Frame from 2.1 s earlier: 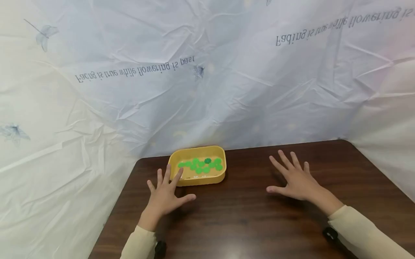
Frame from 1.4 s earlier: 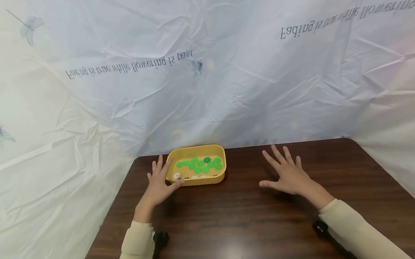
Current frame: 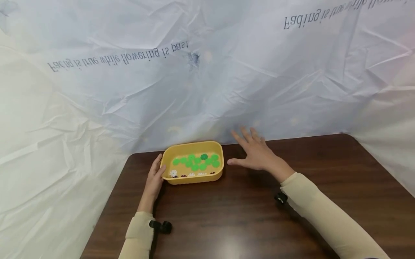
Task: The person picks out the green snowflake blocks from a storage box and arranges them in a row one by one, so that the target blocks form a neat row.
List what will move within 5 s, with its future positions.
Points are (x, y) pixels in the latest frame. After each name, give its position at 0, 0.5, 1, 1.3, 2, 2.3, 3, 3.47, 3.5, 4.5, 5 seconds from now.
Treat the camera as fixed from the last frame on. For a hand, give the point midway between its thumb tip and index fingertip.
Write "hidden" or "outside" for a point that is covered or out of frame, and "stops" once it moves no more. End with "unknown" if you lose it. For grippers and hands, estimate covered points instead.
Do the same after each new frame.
light green snowflake block: (202, 167) (202, 167) hidden hidden hidden hidden (203, 164) (204, 164) (204, 164) (217, 157) (227, 153)
right hand: (231, 147) (207, 151) (200, 164) (198, 169) (208, 168) (207, 168) (201, 167) (200, 169) (200, 169) (214, 158) (222, 153)

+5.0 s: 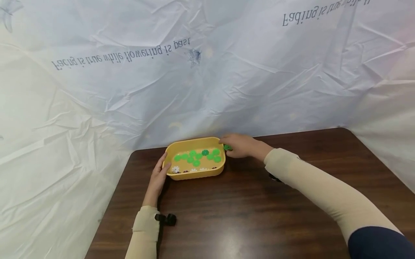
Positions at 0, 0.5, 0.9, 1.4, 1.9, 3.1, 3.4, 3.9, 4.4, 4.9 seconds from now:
light green snowflake block: (228, 148) (233, 150) (235, 151) (234, 152) (236, 154) stops
right hand: (223, 148) (231, 152) (233, 153) (232, 153) (235, 157) (204, 157) (200, 163) (202, 166) (206, 165) (202, 166)

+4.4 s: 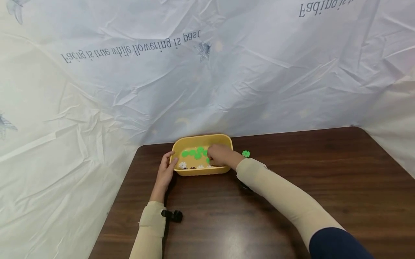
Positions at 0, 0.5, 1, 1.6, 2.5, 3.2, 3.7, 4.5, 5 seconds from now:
light green snowflake block: (209, 161) (209, 159) (209, 156) (212, 155) (217, 155) (229, 149) (240, 148) (254, 150) (254, 152)
right hand: (213, 163) (209, 164) (210, 160) (211, 159) (214, 159) (226, 153) (238, 153) (252, 155) (253, 155)

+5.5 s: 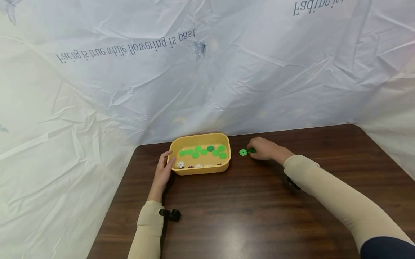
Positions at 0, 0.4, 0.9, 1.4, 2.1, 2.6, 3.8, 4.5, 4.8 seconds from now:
light green snowflake block: (222, 155) (222, 155) (222, 155) hidden hidden hidden (213, 152) stops
right hand: (251, 154) (242, 147) (224, 144) (217, 157) (221, 158) (218, 160) (209, 155) stops

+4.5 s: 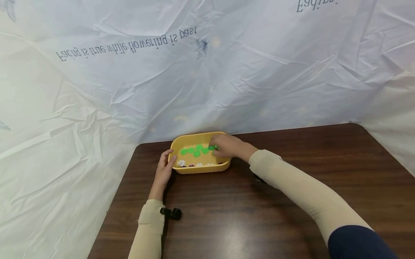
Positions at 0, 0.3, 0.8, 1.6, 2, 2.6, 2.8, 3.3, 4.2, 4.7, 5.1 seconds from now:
light green snowflake block: (215, 148) (215, 150) (222, 151) (243, 145) (254, 148) (259, 149) (262, 148) (262, 148) (262, 147) (263, 150) (263, 150)
right hand: (212, 150) (213, 152) (219, 155) (240, 148) (252, 151) (258, 151) (260, 150) (261, 150) (259, 147) (235, 139) (216, 144)

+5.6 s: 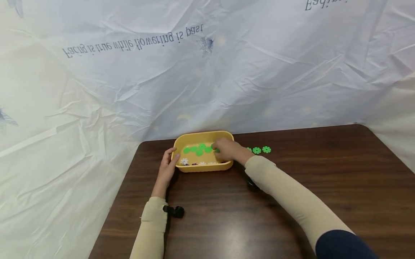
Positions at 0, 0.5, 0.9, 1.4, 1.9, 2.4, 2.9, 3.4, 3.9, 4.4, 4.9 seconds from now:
light green snowflake block: hidden hidden hidden (217, 153) (217, 153) (216, 147) (216, 146) (229, 146) (246, 145) (260, 142) (270, 143)
right hand: (219, 152) (221, 155) (222, 156) (222, 156) (216, 156) (212, 150) (214, 148) (227, 149) (244, 148) (259, 144) (269, 145)

